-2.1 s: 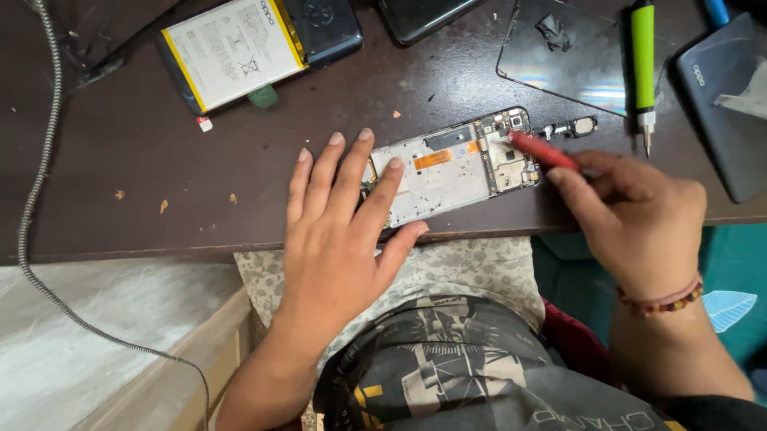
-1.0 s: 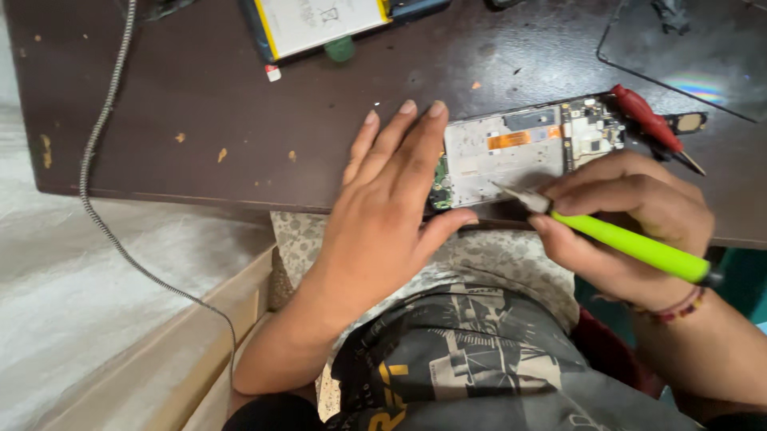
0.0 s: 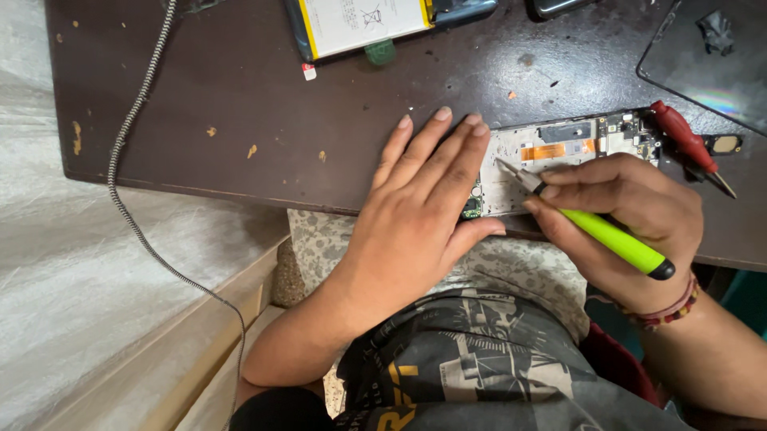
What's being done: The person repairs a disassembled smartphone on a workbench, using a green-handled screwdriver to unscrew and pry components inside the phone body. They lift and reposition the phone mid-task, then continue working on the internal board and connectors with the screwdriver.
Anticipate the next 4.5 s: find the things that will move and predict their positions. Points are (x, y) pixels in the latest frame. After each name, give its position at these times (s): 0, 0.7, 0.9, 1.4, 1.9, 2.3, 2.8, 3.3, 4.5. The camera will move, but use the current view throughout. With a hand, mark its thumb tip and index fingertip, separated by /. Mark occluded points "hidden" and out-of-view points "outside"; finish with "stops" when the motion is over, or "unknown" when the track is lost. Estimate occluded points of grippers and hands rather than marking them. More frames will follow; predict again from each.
disassembled smartphone body: (560, 162) (560, 162) (560, 162) (556, 169) (555, 161) (554, 162) (551, 161) (549, 162) (579, 197)
green-handled screwdriver: (593, 225) outside (739, 239) (758, 202) outside outside (697, 205) (687, 188) outside
red-handled screwdriver: (689, 142) (689, 142) (689, 142) (714, 118) outside outside stops
left hand: (503, 229)/(481, 126) (495, 229)/(492, 163) (489, 229)/(487, 161) (523, 238)/(525, 148) (544, 218)/(553, 128) (544, 217)/(562, 124) (545, 216)/(559, 115) (538, 214)/(560, 118) (533, 220)/(543, 161)
right hand: (538, 213)/(554, 192) (748, 209)/(761, 182) (682, 200)/(727, 180) (726, 163)/(748, 158) outside outside (620, 220)/(586, 143) (620, 211)/(578, 141) (700, 157)/outside

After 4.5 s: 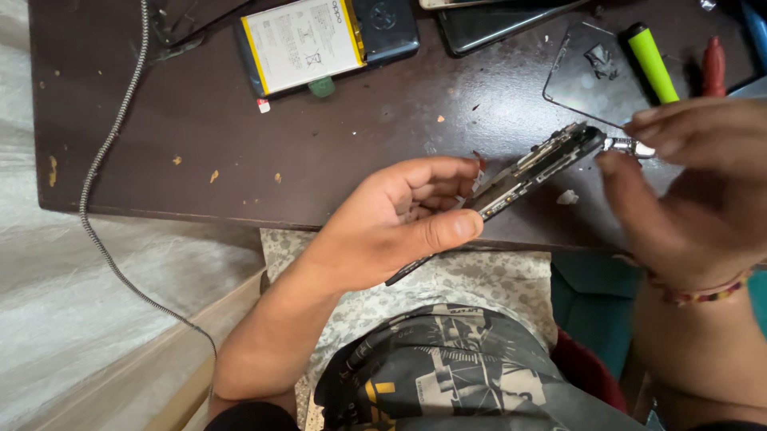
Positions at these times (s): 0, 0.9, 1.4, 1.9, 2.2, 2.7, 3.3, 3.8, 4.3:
disassembled smartphone body: (501, 199) (490, 223) (487, 223) (486, 224) (490, 226) (497, 230) (495, 214) (502, 191) (501, 191)
left hand: (466, 222)/(481, 173) (463, 242)/(515, 185) (459, 230)/(512, 186) (467, 236)/(507, 187) (473, 239)/(513, 189) (480, 247)/(513, 192) (486, 221)/(518, 171) (485, 168)/(530, 160) (483, 171)/(525, 161)
right hand: (611, 162)/(669, 147) (548, 197)/(636, 180) (536, 202)/(622, 196) (536, 194)/(625, 199) (544, 196)/(631, 197) (568, 186)/(632, 211) (544, 171)/(602, 190) (513, 183)/(549, 199) (483, 245)/(511, 245)

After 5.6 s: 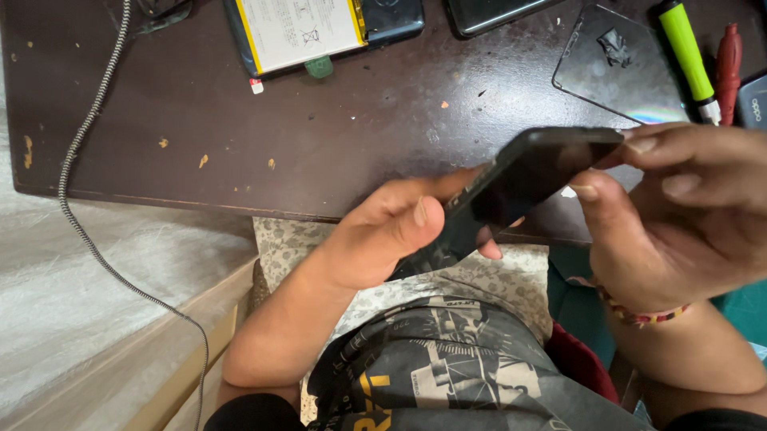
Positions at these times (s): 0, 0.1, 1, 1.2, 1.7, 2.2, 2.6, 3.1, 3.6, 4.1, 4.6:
disassembled smartphone body: (503, 199) (507, 200) (527, 209) (528, 208) (519, 207) (514, 202) (515, 197) (474, 161) (460, 170) stops
left hand: (426, 209)/(500, 202) (429, 222)/(501, 206) (479, 253)/(517, 201) (486, 249)/(519, 199) (492, 240)/(517, 191) (495, 232)/(517, 180) (504, 220)/(522, 170) (504, 218)/(511, 147) (488, 231)/(504, 158) (490, 228)/(503, 154) (486, 232)/(496, 156)
right hand: (591, 183)/(684, 173) (596, 182)/(688, 184) (590, 188)/(662, 213) (586, 189)/(655, 218) (583, 191)/(630, 225) (579, 186)/(611, 209) (567, 196)/(582, 205) (586, 184)/(626, 193) (578, 197)/(602, 199) (546, 214)/(566, 208) (506, 209)/(551, 168)

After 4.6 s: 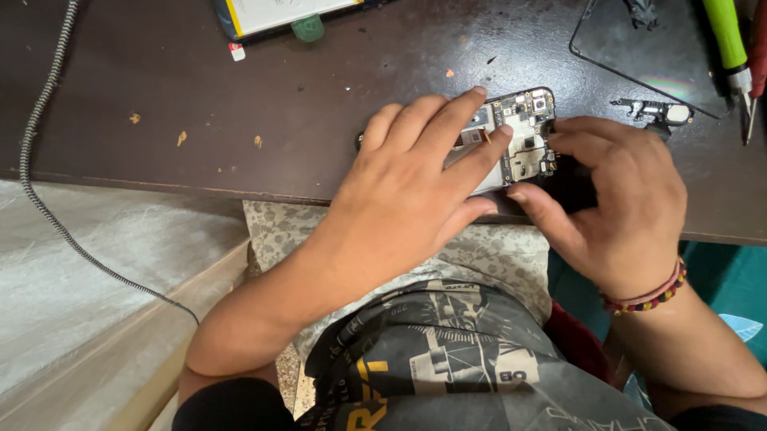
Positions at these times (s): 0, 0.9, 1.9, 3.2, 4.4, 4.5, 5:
disassembled smartphone body: (467, 146) (469, 145) (470, 147) (483, 148) stops
green-handled screwdriver: (729, 36) (729, 36) (552, 260) (558, 241) stops
left hand: (492, 215)/(505, 133) (496, 221)/(500, 133) (494, 211)/(502, 131) (493, 203)/(493, 132) stops
right hand: (513, 190)/(564, 145) (717, 117)/(734, 98) (506, 207)/(532, 217) (510, 190)/(540, 200) (505, 187)/(538, 197) stops

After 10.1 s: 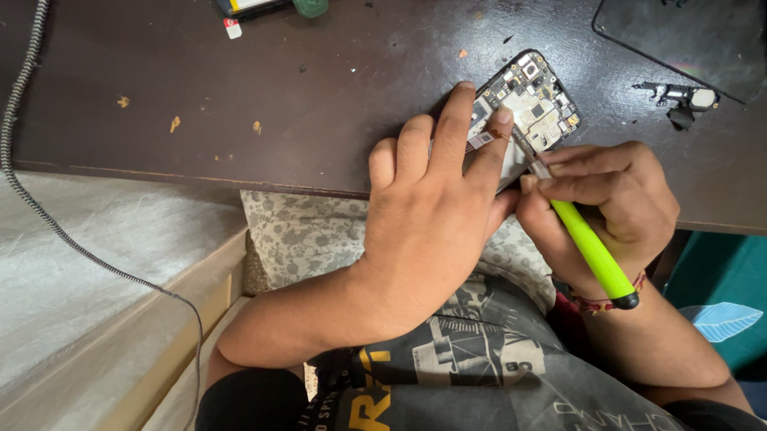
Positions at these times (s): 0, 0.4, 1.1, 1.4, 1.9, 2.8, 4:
green-handled screwdriver: (581, 231) (577, 228) (572, 222) (580, 224) (602, 222) (620, 234) (595, 237)
left hand: (509, 193)/(504, 115) (503, 193)/(502, 115) (503, 194)/(504, 115) (505, 198)/(503, 118) (514, 205)/(506, 115) (511, 211)/(509, 121) (512, 212)/(510, 122)
right hand: (516, 179)/(548, 183) (514, 182)/(543, 179) (515, 172)/(543, 174) (524, 172)/(555, 178) (550, 173)/(576, 173) (544, 190)/(574, 192) (527, 190)/(560, 196)

